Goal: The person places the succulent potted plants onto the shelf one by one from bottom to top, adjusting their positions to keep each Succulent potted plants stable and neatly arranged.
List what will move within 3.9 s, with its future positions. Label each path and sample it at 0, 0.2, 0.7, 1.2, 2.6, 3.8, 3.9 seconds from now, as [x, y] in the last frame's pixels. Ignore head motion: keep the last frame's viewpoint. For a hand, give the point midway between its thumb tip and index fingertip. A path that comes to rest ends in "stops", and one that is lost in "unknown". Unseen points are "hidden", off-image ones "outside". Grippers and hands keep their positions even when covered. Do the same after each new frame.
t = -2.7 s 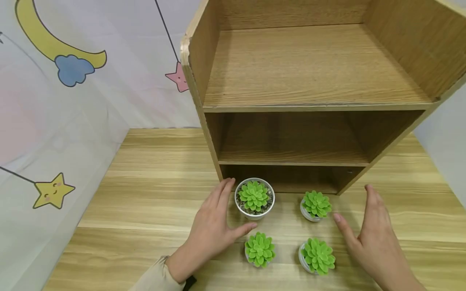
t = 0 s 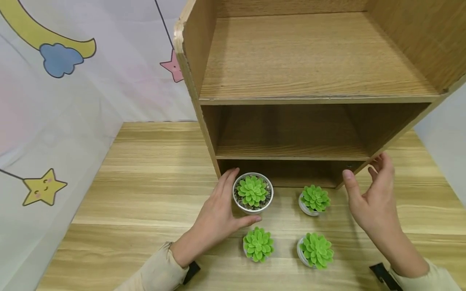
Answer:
right hand: [353, 158] [353, 156] [357, 152] [356, 148] [356, 140] stops

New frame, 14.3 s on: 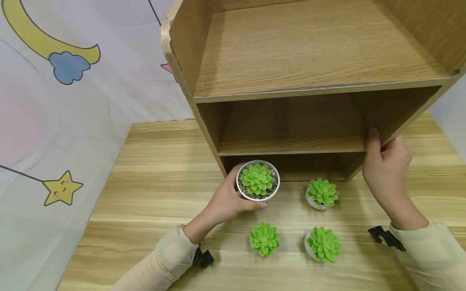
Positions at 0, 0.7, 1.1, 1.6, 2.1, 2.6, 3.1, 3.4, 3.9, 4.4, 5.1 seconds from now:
succulent in larger white pot with pebbles: [258, 180] [260, 178] [258, 177] [258, 175] [259, 173] [257, 172] [258, 171] [257, 170] [258, 168] [258, 168] [261, 166]
left hand: [254, 183] [257, 181] [255, 179] [254, 179] [255, 177] [254, 176] [255, 174] [255, 172] [256, 170] [255, 169] [258, 165]

